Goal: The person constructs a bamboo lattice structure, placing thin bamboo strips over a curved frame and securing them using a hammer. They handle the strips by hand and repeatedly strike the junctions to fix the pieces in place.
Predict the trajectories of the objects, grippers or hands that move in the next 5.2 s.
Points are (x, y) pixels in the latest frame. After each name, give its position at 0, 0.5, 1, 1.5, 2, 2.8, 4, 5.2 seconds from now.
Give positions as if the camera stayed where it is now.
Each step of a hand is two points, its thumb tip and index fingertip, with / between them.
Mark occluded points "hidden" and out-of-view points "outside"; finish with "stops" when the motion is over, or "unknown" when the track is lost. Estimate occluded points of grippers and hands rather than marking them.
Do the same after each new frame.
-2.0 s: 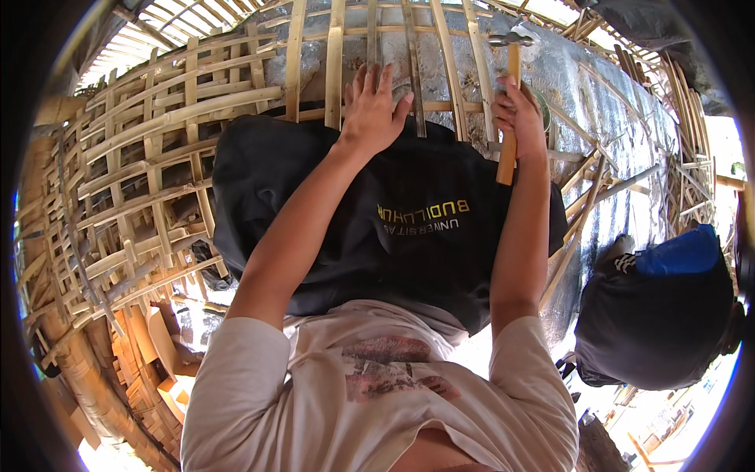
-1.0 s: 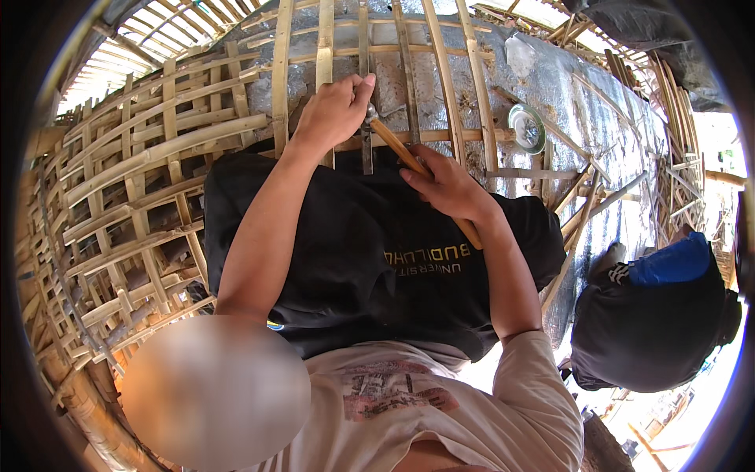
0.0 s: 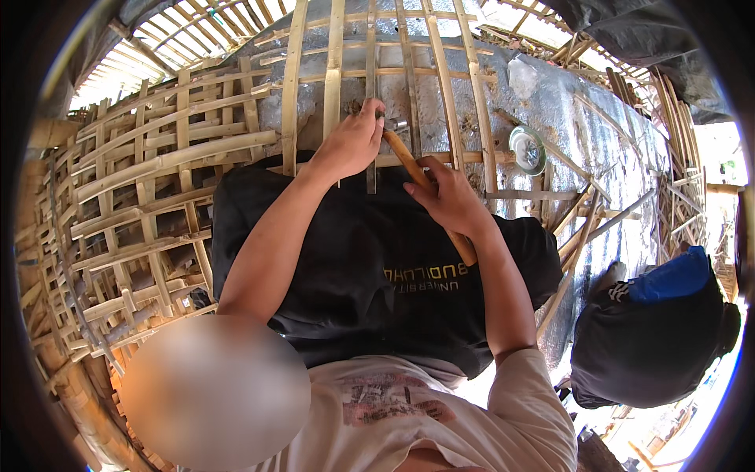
hammer with wooden handle: (416, 175) (418, 176) (490, 129) (549, 155) (545, 157) (543, 149) (524, 144) (482, 136)
small bamboo lattice panel: (387, 68) (387, 68) (387, 68) (387, 71) (388, 73) (380, 44) (306, 49) (313, 56)
left hand: (380, 120)/(380, 109) (379, 121)/(380, 110) (376, 107)/(367, 93) (363, 93)/(355, 80) (326, 76)/(307, 81) (319, 58)/(328, 67) (253, 74)/(261, 83) (409, 95)/(386, 62)
right hand: (410, 187)/(422, 167) (408, 194)/(420, 170) (486, 141)/(490, 135) (558, 138)/(547, 130) (553, 137)/(540, 130) (548, 134)/(537, 127) (526, 131)/(514, 126) (482, 138)/(485, 135)

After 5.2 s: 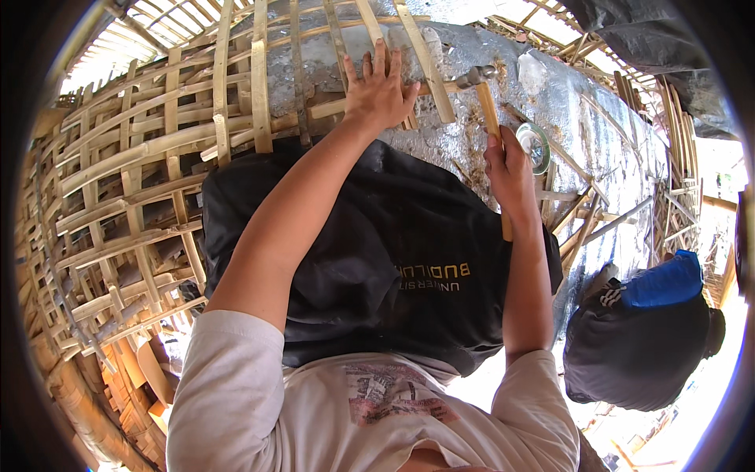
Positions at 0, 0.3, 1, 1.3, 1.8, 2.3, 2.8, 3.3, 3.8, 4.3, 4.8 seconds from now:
hammer with wooden handle: (493, 133) (496, 109) (494, 98) (471, 113) (483, 105) (485, 100) (494, 101) (481, 109) (469, 118) (470, 117) (474, 114)
right hand: (493, 136)/(495, 133) (488, 116)/(491, 109) (486, 106)/(486, 106) (473, 115)/(475, 113) (481, 110)/(483, 102) (481, 105)/(484, 91) (484, 110)/(485, 98) (486, 114)/(487, 102) (467, 121)/(470, 106) (472, 121)/(473, 107) (474, 121)/(477, 110)

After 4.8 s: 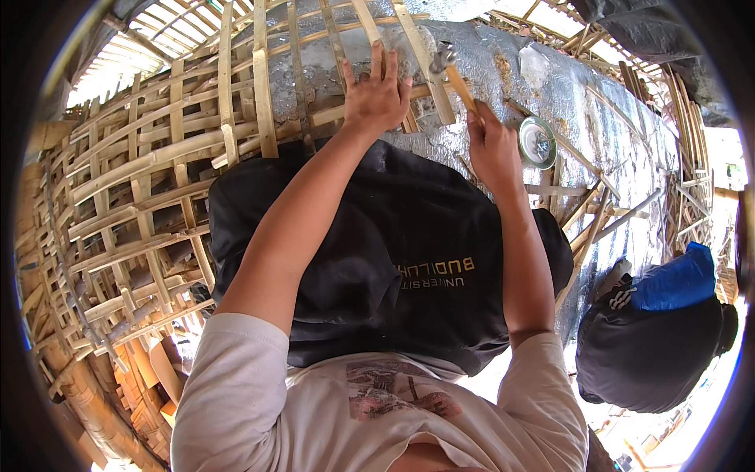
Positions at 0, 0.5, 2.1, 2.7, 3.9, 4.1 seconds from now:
hammer with wooden handle: (472, 109) (475, 102) (460, 116) (470, 94) (468, 108) (484, 86)
right hand: (472, 116)/(475, 105) (475, 109)/(474, 101) (458, 120)/(468, 116) (459, 102)/(470, 105) (468, 111)/(475, 115) (475, 92)/(480, 94)

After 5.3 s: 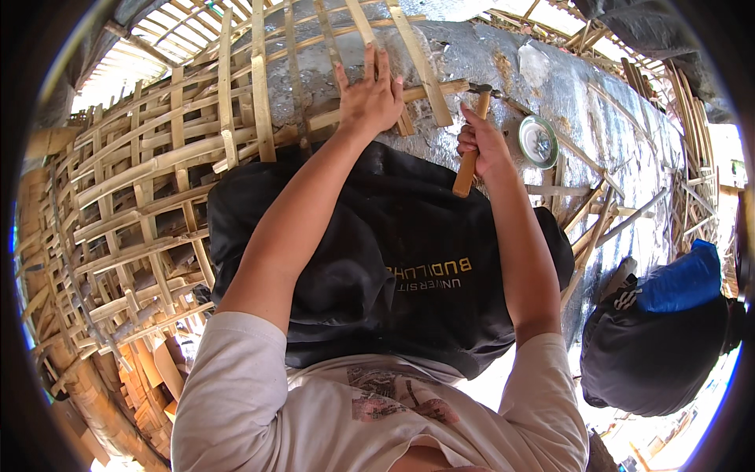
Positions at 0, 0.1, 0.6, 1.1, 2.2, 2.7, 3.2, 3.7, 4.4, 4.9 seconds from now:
hammer with wooden handle: (474, 136) (470, 135) (462, 136) (469, 135) (488, 131) (525, 127) (514, 123) (474, 114) (466, 123) (462, 122)
small bamboo lattice panel: (309, 42) (309, 42) (309, 42) (318, 44) (314, 16) outside (345, 27) (338, 47) (345, 47) (324, 41)
left hand: (397, 78)/(380, 51) (398, 78)/(381, 52) (396, 77)/(379, 48) (303, 55)/(302, 74) (294, 27)/(306, 44) outside/(338, 13) (329, 43)/(350, 49) (318, 53)/(345, 58) (349, 48)/(348, 57) (385, 67)/(371, 34)
right hand: (465, 104)/(473, 117) (452, 107)/(463, 120) (439, 115)/(450, 122) (446, 117)/(457, 124) (473, 108)/(481, 119) (532, 93)/(527, 107) (520, 86)/(518, 102) (436, 102)/(473, 110) (429, 114)/(464, 119) (426, 113)/(461, 121)

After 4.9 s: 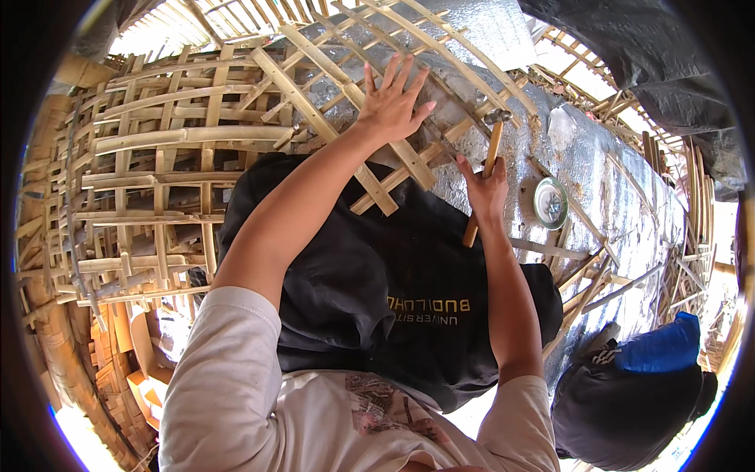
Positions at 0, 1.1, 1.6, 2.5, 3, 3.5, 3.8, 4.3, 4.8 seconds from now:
hammer with wooden handle: (487, 172) (512, 164) (485, 174) (500, 171) (496, 173) (499, 176) (505, 167) (516, 171) (502, 168)
small bamboo lattice panel: (385, 65) (370, 84) stops
left hand: (430, 104)/(424, 68) (442, 107)/(423, 73) (437, 106)/(423, 80) stops
right hand: (457, 157)/(486, 171) (505, 160)/(506, 167) (488, 176)/(491, 178) (496, 174)/(500, 180) (486, 176)/(491, 176) (489, 179)/(490, 179) (496, 170)/(496, 176) (502, 173)/(500, 178) (491, 174)/(495, 178)

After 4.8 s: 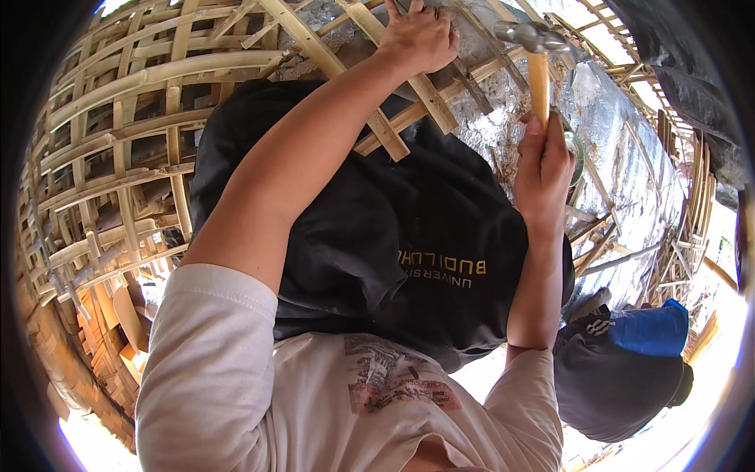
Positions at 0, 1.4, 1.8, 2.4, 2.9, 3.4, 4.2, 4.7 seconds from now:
hammer with wooden handle: (540, 118) (520, 124) (508, 116) (508, 115) (508, 116) (508, 117) (557, 124) (557, 124)
small bamboo lattice panel: (399, 6) (399, 6) (399, 6) (399, 6) outside outside outside outside
left hand: (455, 28)/(438, 7) (454, 32)/(436, 7) (457, 34)/(438, 6) outside outside outside outside outside
right hand: (528, 123)/(530, 127) (498, 114)/(516, 130) (485, 111)/(506, 125) (488, 110)/(507, 122) (488, 111)/(507, 119) (487, 112)/(506, 120) (538, 113)/(548, 130) (538, 111)/(548, 134)

